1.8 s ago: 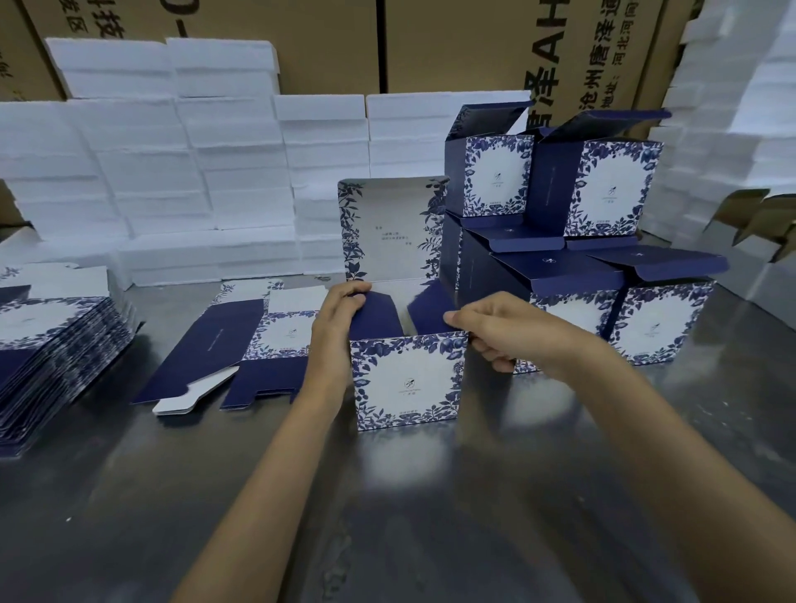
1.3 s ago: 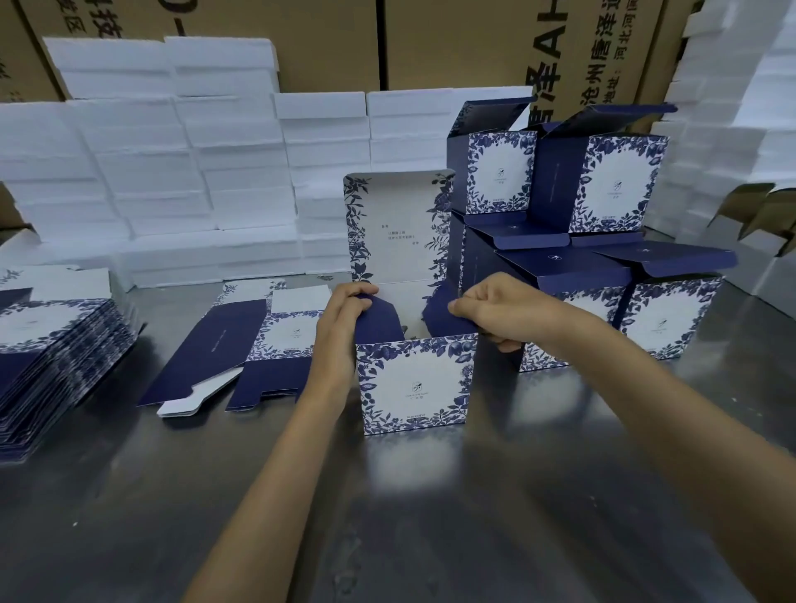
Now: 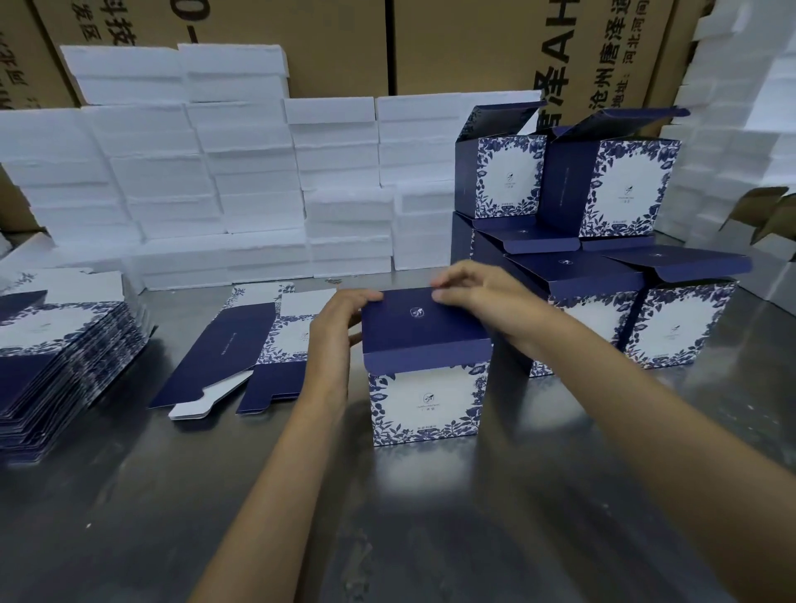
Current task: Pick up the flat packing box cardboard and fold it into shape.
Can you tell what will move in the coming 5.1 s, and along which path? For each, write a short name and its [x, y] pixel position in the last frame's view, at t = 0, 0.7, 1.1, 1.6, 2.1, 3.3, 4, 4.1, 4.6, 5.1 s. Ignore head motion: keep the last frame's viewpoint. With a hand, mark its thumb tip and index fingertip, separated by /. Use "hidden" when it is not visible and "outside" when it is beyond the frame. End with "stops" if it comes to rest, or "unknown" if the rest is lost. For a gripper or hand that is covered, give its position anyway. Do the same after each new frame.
navy floral packing box: [425, 367] [427, 369] [427, 371] [424, 372] [424, 374] [425, 348] [425, 343] [425, 343] [424, 339] [425, 335]
left hand: [367, 304]/[384, 300] [389, 285]/[398, 286] [399, 280]/[399, 296] [379, 283]/[377, 309] [366, 282]/[365, 303] [373, 266]/[372, 282] [427, 329]/[423, 315] [426, 328]/[422, 315] [416, 331]/[420, 312] [404, 334]/[405, 310]
right hand: [433, 287]/[430, 285] [408, 286]/[407, 296] [410, 290]/[413, 298] [439, 292]/[441, 293] [448, 291]/[454, 297] [400, 283]/[410, 294] [432, 335]/[425, 314] [432, 335]/[425, 314] [437, 329]/[433, 311] [448, 323]/[443, 305]

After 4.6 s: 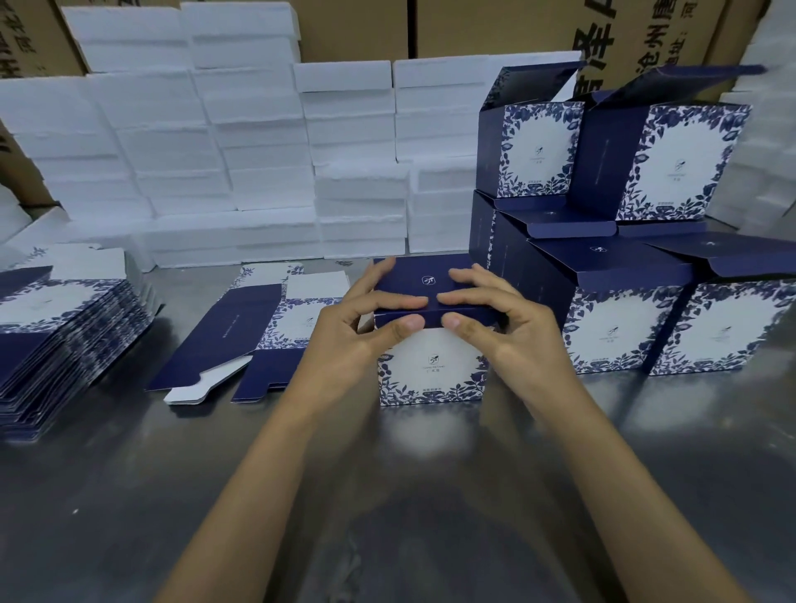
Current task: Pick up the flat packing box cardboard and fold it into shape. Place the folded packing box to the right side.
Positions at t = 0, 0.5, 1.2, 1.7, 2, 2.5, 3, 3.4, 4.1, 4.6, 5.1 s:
navy floral packing box: [430, 333] [432, 329] [480, 195] [577, 172] [571, 168] stops
navy floral packing box: [259, 332] [259, 332] [259, 332] [259, 332] [259, 332] [259, 332] [259, 332] [268, 319] [365, 316] [397, 330] [388, 324]
left hand: [420, 324]/[426, 303] [407, 327]/[410, 300] [472, 259]/[418, 170] [564, 188]/[525, 127] [563, 191]/[508, 144] [384, 308]/[364, 275] [241, 338]/[199, 334] [217, 331]/[187, 328] [319, 294]/[313, 273] [388, 356]/[398, 347] [339, 331]/[330, 314]
right hand: [445, 322]/[442, 302] [458, 315]/[453, 296] [538, 206]/[528, 161] [628, 145]/[616, 108] [582, 179]/[599, 94] [412, 320]/[408, 302] [339, 348]/[352, 343] [326, 328]/[341, 316] [434, 300]/[400, 359] [452, 337]/[443, 344] [452, 351]/[434, 337]

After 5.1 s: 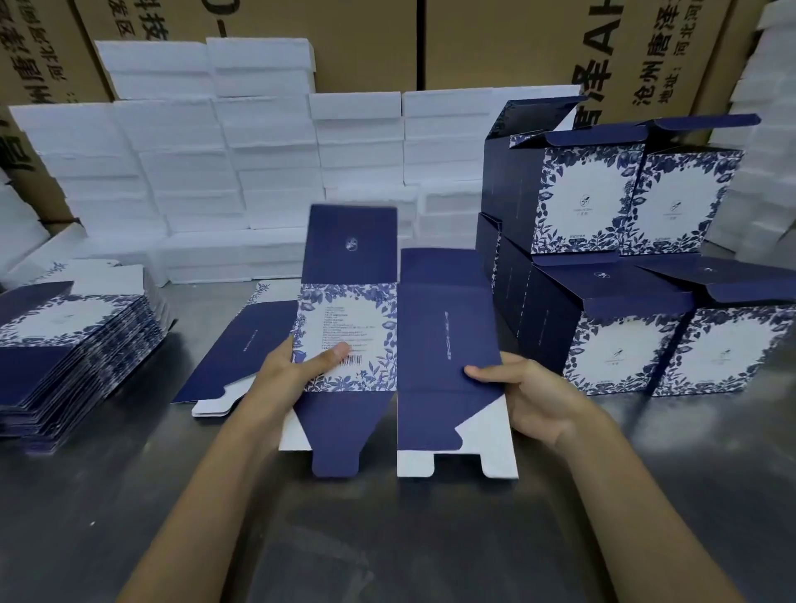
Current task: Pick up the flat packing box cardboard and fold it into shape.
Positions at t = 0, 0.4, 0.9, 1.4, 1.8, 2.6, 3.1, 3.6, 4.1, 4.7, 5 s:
navy floral packing box: [398, 342] [400, 370] [410, 360] [424, 344] [411, 342] [423, 351] [446, 362] [439, 357] [438, 345] [433, 343] [430, 346]
left hand: [352, 349]/[342, 332] [317, 320]/[333, 333] [330, 322]/[351, 337] [381, 357]/[358, 300] [392, 355]/[391, 297] [425, 350]/[414, 318] [457, 383]/[439, 334] [423, 374]/[425, 331] [421, 351]/[424, 312] [414, 354]/[416, 315] [410, 358]/[414, 318]
right hand: [461, 369]/[443, 355] [455, 349]/[441, 352] [488, 310]/[463, 325] [494, 322]/[478, 335] [465, 359]/[444, 328] [444, 370]/[455, 324] [472, 391]/[486, 360] [459, 387]/[484, 368] [450, 375]/[485, 376] [465, 390]/[500, 408] [460, 390]/[500, 410]

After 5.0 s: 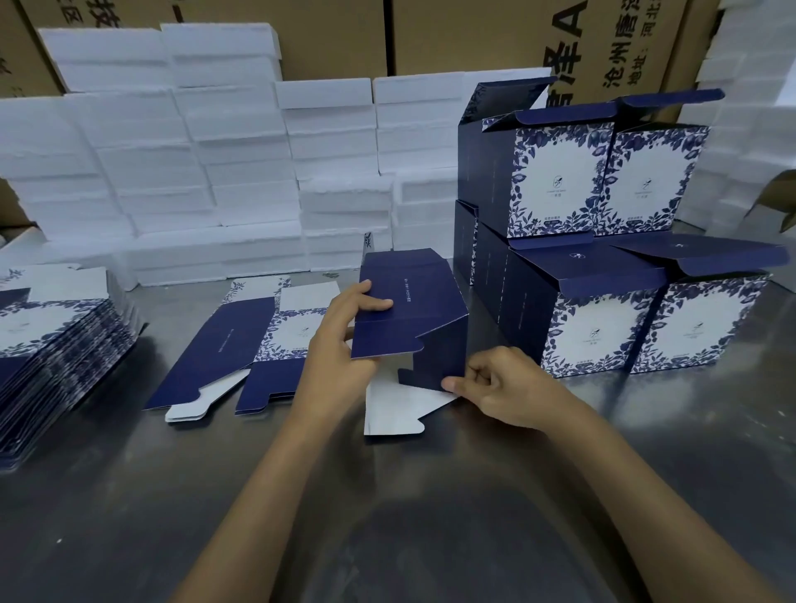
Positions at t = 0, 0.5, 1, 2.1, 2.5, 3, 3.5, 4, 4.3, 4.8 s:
navy floral packing box: [409, 336] [409, 337] [413, 336] [433, 347] [430, 347] [403, 314] [429, 328] [422, 336] [421, 338] [426, 341]
left hand: [390, 348]/[391, 308] [399, 346]/[390, 308] [400, 349]/[396, 308] [419, 336]/[423, 323] [407, 334]/[412, 316] [340, 320]/[342, 288] [451, 405]/[461, 420] [411, 335]/[407, 305] [409, 336]/[408, 310] [420, 333]/[423, 321]
right hand: [442, 379]/[482, 396] [447, 349]/[493, 369] [463, 327]/[494, 352] [432, 338]/[429, 317] [440, 334]/[434, 312] [491, 308]/[488, 292] [456, 327]/[451, 293] [440, 342]/[436, 303] [437, 344]/[437, 308] [433, 334]/[433, 320]

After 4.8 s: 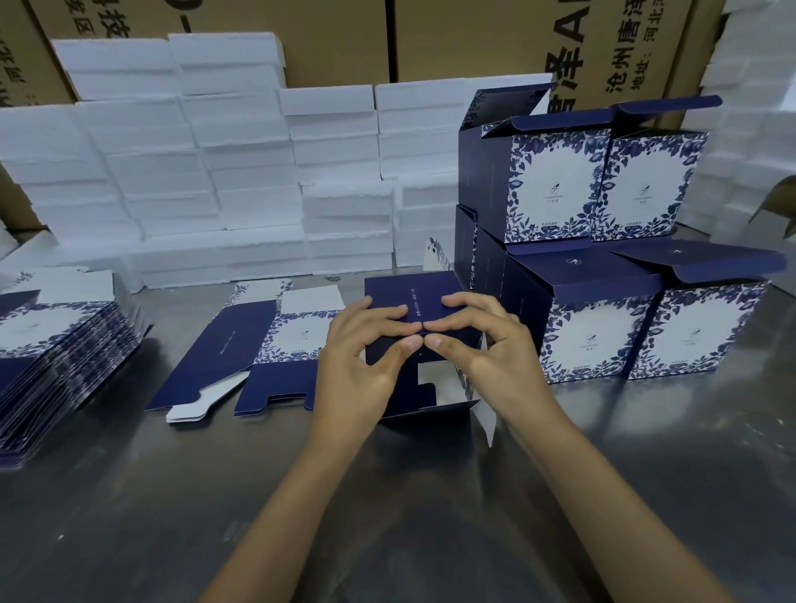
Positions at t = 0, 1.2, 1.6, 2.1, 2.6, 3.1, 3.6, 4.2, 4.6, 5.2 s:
navy floral packing box: [420, 346] [416, 338] [415, 335] [422, 336] [418, 335] [408, 337] [438, 360] stops
left hand: [415, 337]/[417, 325] [418, 372]/[402, 352] [398, 355]/[379, 296] [389, 342]/[385, 304] [380, 325]/[380, 295] [384, 316]/[321, 283] [371, 303]/[373, 283] [395, 300]/[356, 337] [385, 309]/[359, 325] [381, 301]/[370, 317]
right hand: [427, 339]/[427, 325] [465, 394]/[440, 342] [429, 372]/[445, 336] [440, 351]/[458, 338] [436, 352]/[457, 339] [464, 313]/[456, 339] [491, 289]/[468, 287] [459, 325]/[470, 272] stops

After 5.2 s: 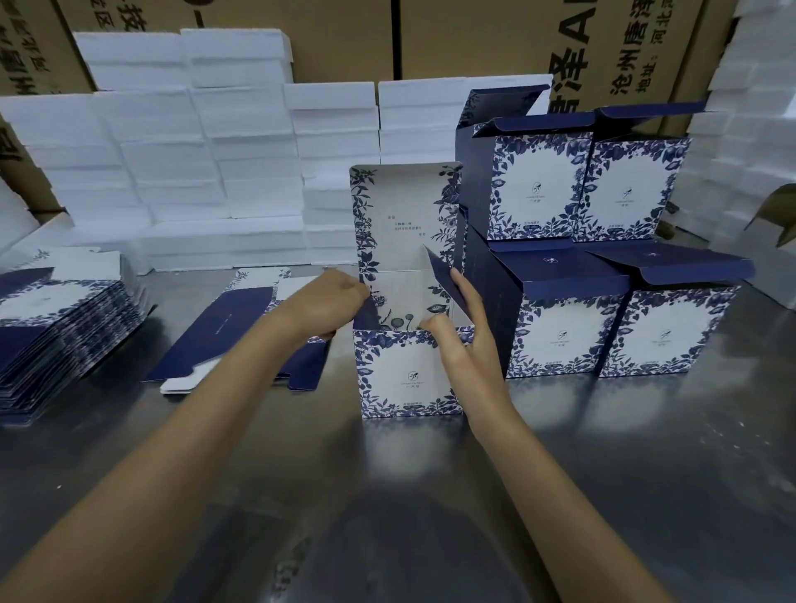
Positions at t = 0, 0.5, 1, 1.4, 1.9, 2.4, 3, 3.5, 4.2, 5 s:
navy floral packing box: [410, 348] [413, 351] [401, 357] [395, 361] [402, 364] [407, 367] [411, 366] [422, 372] [421, 371] [420, 361]
left hand: [364, 290]/[351, 304] [362, 281]/[352, 304] [349, 289]/[346, 272] [342, 292]/[355, 277] [347, 298]/[358, 280] [358, 297]/[343, 262] [365, 307]/[367, 292] [391, 285]/[402, 291] [378, 272]/[381, 295] [364, 280]/[361, 284]
right hand: [427, 316]/[448, 268] [425, 315]/[441, 268] [433, 320]/[436, 301] [434, 307]/[477, 323] [437, 302]/[471, 322] [440, 280]/[456, 306] [453, 298]/[434, 282] [413, 287]/[417, 298] [432, 277]/[431, 293] [414, 281]/[425, 290]

